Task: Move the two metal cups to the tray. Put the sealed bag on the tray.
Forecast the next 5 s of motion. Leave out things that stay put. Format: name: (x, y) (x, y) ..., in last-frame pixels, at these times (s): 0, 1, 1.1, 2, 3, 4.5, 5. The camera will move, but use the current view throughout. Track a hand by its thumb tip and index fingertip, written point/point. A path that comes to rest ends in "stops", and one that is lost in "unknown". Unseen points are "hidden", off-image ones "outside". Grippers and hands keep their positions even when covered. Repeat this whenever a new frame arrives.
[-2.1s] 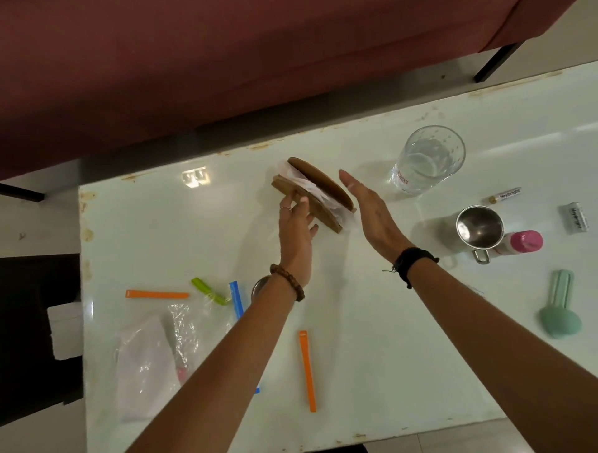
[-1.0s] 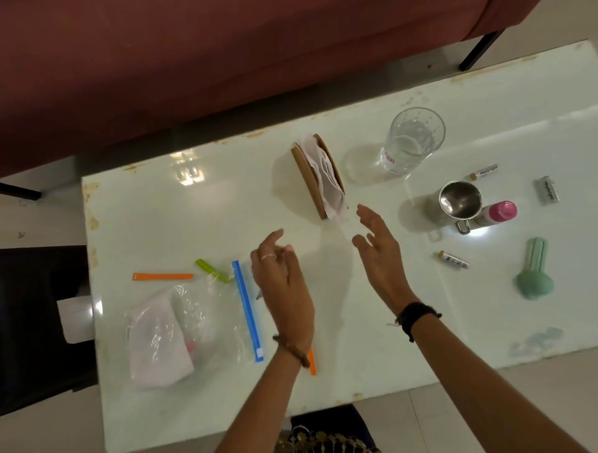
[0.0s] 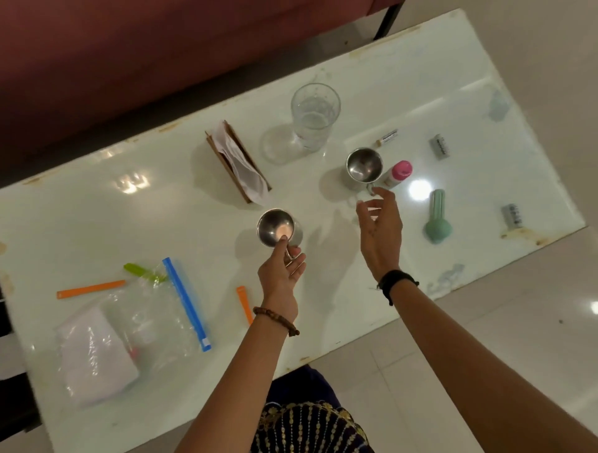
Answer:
small steel cup: (276, 228) (100, 318) (7, 357) outside outside stops
larger steel cup: (364, 166) (125, 288) (34, 314) outside outside outside outside
clear zip bag with blue seal: (131, 332) (131, 332) (131, 332) hidden hidden (111, 350) (78, 329)
left hand: (288, 239)/(296, 249) (117, 332)/(127, 343) (24, 369)/(41, 373) outside outside (92, 390)/(95, 387) outside
right hand: (361, 201)/(370, 189) (147, 292)/(134, 323) (60, 316)/(33, 346) outside outside (118, 340)/(106, 329) outside

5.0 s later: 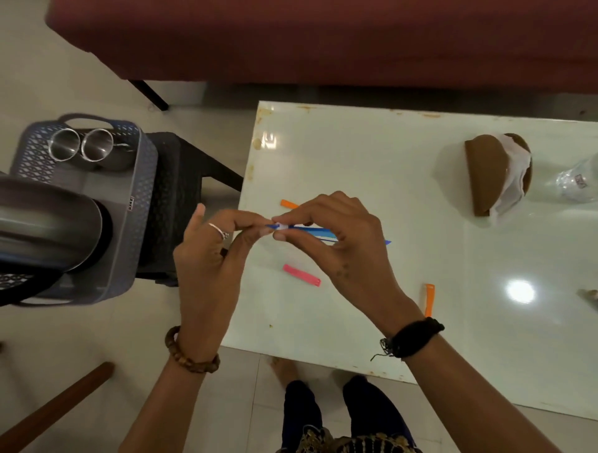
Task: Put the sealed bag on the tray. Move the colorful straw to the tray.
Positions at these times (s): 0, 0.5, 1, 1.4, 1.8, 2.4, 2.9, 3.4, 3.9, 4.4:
clear zip bag with blue seal: (313, 238) (272, 224) (232, 217) (68, 152) (64, 156) (71, 130) (75, 139) stops
pink bag clip: (302, 275) (302, 275) (302, 275) (302, 275) (302, 275) (302, 275) (302, 275) (308, 279) (200, 219) (89, 232)
green bag clip: (355, 220) (355, 220) (355, 220) (355, 220) (355, 220) (355, 220) (355, 220) (355, 223) (237, 210) (104, 221)
left hand: (264, 224)/(263, 217) (190, 195)/(189, 191) (97, 173)/(95, 165) (70, 206)/(13, 184) (85, 174)/(49, 159) (96, 181)/(72, 160) (269, 249)/(281, 232) (299, 283)/(306, 274) (203, 224)/(198, 216) (88, 230)/(92, 236)
right hand: (278, 231)/(279, 220) (342, 220)/(345, 220) (272, 223)/(247, 227) (64, 147)/(34, 134) (65, 153)/(51, 149) (91, 151)/(84, 138) (294, 245)/(284, 240) (363, 233)/(364, 228) (228, 226)/(234, 216) (97, 229)/(98, 208)

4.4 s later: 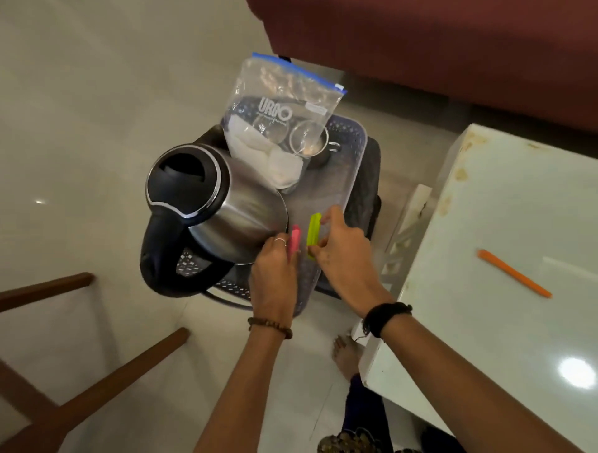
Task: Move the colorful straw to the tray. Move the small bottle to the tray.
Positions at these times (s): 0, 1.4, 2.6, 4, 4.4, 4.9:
green bag clip: (313, 232) hidden (316, 218) hidden hidden hidden
orange bag clip: hidden outside (314, 223) stops
left hand: (297, 238)/(292, 242) (520, 295)/(541, 295) (341, 239)/(345, 233) outside outside outside
right hand: (311, 241)/(319, 218) outside (375, 240)/(379, 230) outside outside outside

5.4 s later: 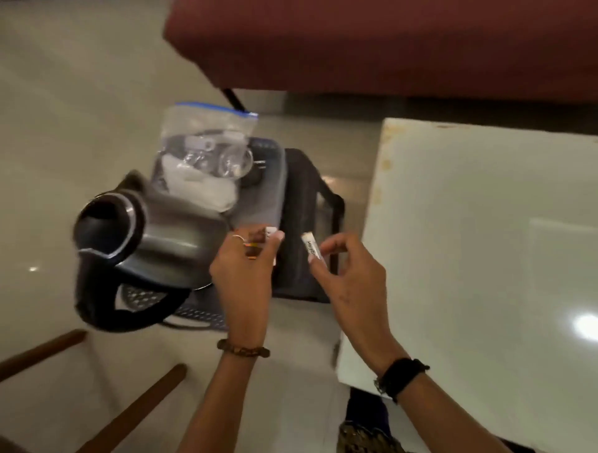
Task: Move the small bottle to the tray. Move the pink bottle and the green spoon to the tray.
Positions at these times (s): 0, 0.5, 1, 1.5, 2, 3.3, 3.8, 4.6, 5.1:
small white labelled vial: (271, 236) (260, 204) (256, 207) (256, 207) (256, 207) (256, 207) (256, 207) (256, 207) hidden
small white labelled vial: (312, 248) (269, 202) hidden hidden hidden hidden (261, 205) (261, 205) hidden
small white labelled vial: outside outside outside outside hidden outside (223, 247) (264, 203) hidden
small white labelled vial: outside outside outside outside outside outside (223, 238) (272, 206) hidden
left hand: (276, 231)/(271, 229) (245, 204)/(242, 201) (282, 202)/(282, 194) outside outside outside (233, 244)/(230, 238) (380, 235)/(383, 219) outside
right hand: (308, 255)/(317, 255) (259, 197)/(267, 188) (287, 195)/(287, 197) outside outside outside (235, 235)/(235, 229) (374, 222)/(379, 210) outside

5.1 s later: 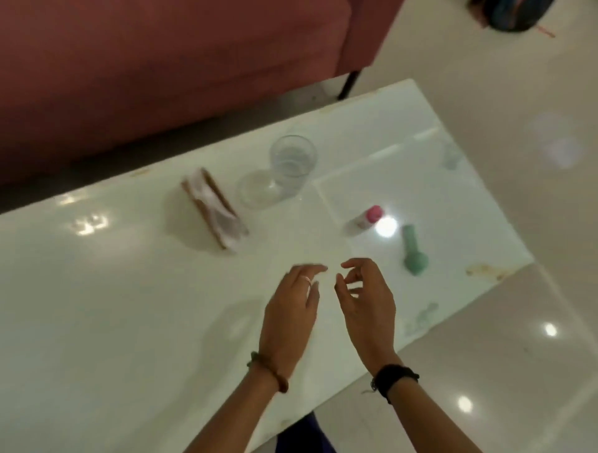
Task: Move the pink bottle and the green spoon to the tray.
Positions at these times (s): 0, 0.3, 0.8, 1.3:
pink-capped bottle: (370, 217) (370, 217) (331, 257) outside
mint green spoon: (413, 253) (409, 239) (381, 265) outside
left hand: (317, 281)/(327, 265) (384, 231)/(396, 200) (348, 262)/(341, 241) outside
right hand: (339, 275)/(342, 267) (415, 257)/(415, 243) (377, 272)/(391, 263) outside

